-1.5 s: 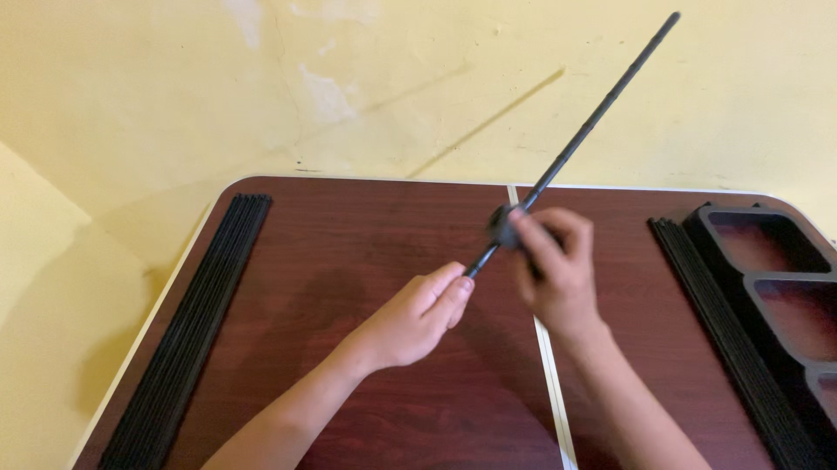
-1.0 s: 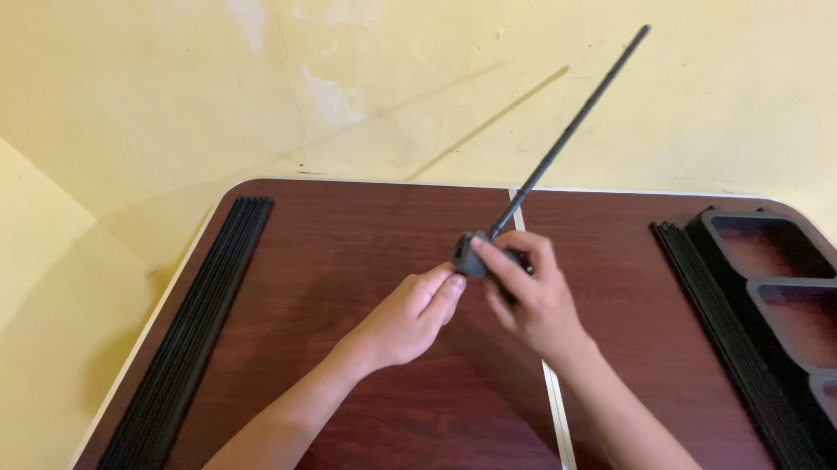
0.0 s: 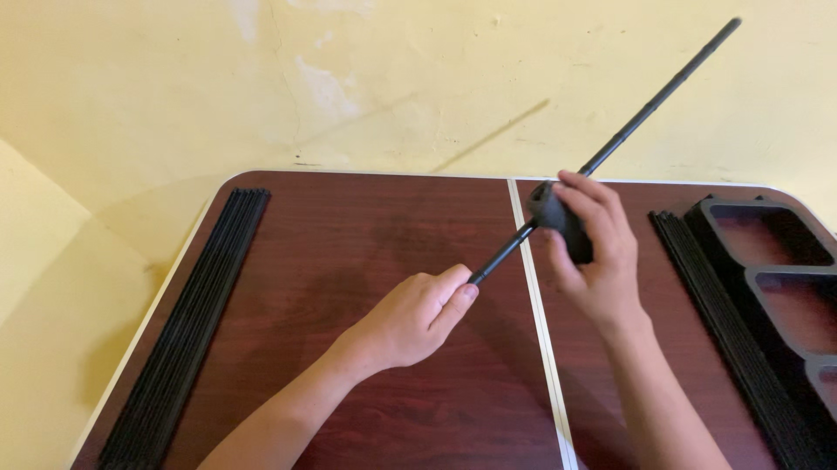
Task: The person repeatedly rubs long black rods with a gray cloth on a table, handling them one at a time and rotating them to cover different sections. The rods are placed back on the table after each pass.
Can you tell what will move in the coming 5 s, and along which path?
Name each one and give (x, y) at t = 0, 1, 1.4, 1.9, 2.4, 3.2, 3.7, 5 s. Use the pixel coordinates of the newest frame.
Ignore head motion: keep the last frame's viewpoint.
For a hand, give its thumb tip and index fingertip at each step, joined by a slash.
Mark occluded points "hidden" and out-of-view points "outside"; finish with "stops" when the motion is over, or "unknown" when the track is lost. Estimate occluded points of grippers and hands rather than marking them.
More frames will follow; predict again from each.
long black rod: (575, 181) (574, 179) (566, 184) (574, 182) (584, 189) (563, 215) (572, 209) (523, 245)
rolled gray cloth: (560, 222) (546, 230) (541, 229) (532, 238) (558, 231) (487, 265) (544, 234) (554, 270)
left hand: (474, 290)/(454, 306) (473, 275)/(467, 298) (467, 278)/(465, 300) (463, 278)/(473, 296) (467, 282)/(473, 298) (460, 276)/(441, 274) (458, 275)/(442, 271) (495, 283)/(511, 230)
right hand: (551, 226)/(560, 186) (538, 238)/(545, 196) (527, 233)/(538, 193) (522, 251)/(530, 207) (547, 235)/(561, 195) (486, 283)/(478, 238) (535, 245)/(533, 196) (555, 245)/(577, 199)

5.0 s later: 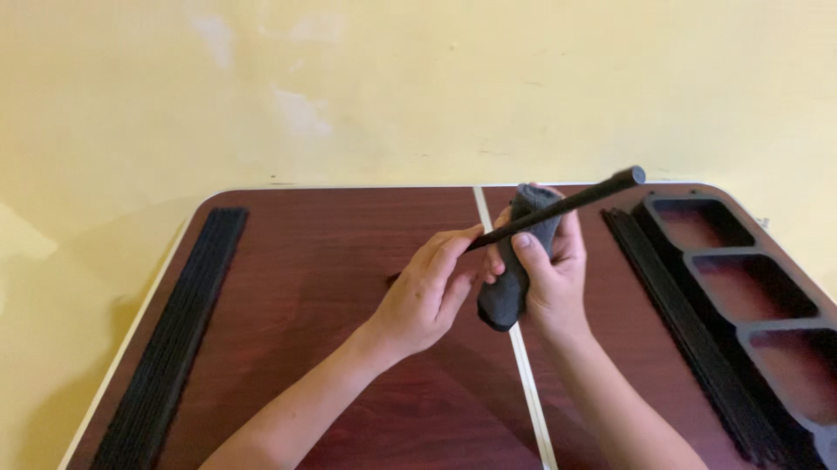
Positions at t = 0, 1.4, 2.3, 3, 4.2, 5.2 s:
long black rod: (490, 238) (581, 364) (493, 344) (468, 330) (445, 317) (461, 324)
rolled gray cloth: (518, 257) (735, 361) (666, 333) (680, 327) (643, 340) (619, 319)
left hand: (469, 273)/(479, 225) (576, 369)/(615, 353) (536, 342)/(578, 316) (520, 325)/(568, 317) (525, 317)/(555, 310) (523, 319)/(548, 300)
right hand: (517, 235)/(532, 195) (732, 353)/(749, 354) (651, 338)/(668, 306) (668, 328)/(689, 294) (636, 341)/(644, 316) (608, 321)/(620, 296)

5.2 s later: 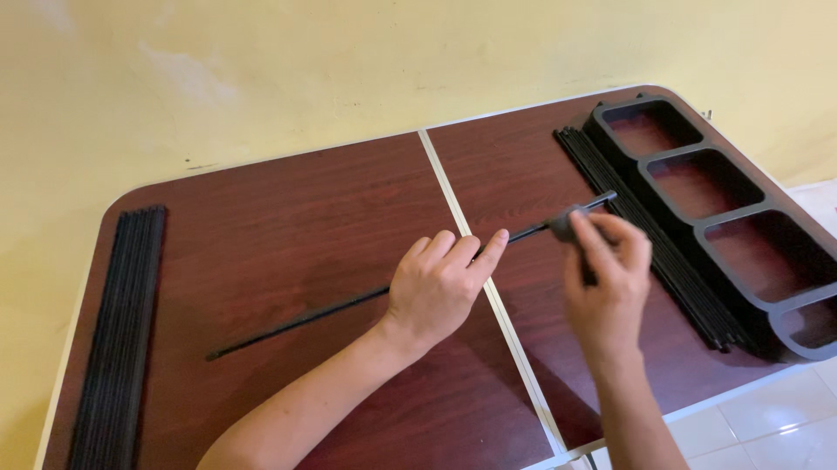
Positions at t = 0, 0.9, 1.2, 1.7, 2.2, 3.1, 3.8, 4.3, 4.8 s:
long black rod: (416, 278) (404, 282) (405, 280) (407, 273) (438, 274) (376, 282) (466, 274) (621, 229) (639, 221)
rolled gray cloth: (577, 239) (583, 224) (541, 243) (548, 247) (595, 239) (542, 238) (661, 303) (712, 321) (712, 317)
left hand: (480, 260)/(503, 235) (473, 260)/(497, 235) (474, 259)/(492, 237) (483, 257)/(491, 236) (495, 254)/(493, 260) (460, 264)/(447, 271) (512, 300)/(517, 288) (632, 251)/(663, 267) (644, 243)/(660, 245)
right hand: (566, 243)/(575, 214) (575, 227)/(580, 197) (535, 250)/(537, 219) (542, 255)/(547, 225) (585, 243)/(599, 220) (534, 243)/(536, 209) (650, 298)/(659, 273) (701, 322)/(712, 298) (704, 316)/(715, 298)

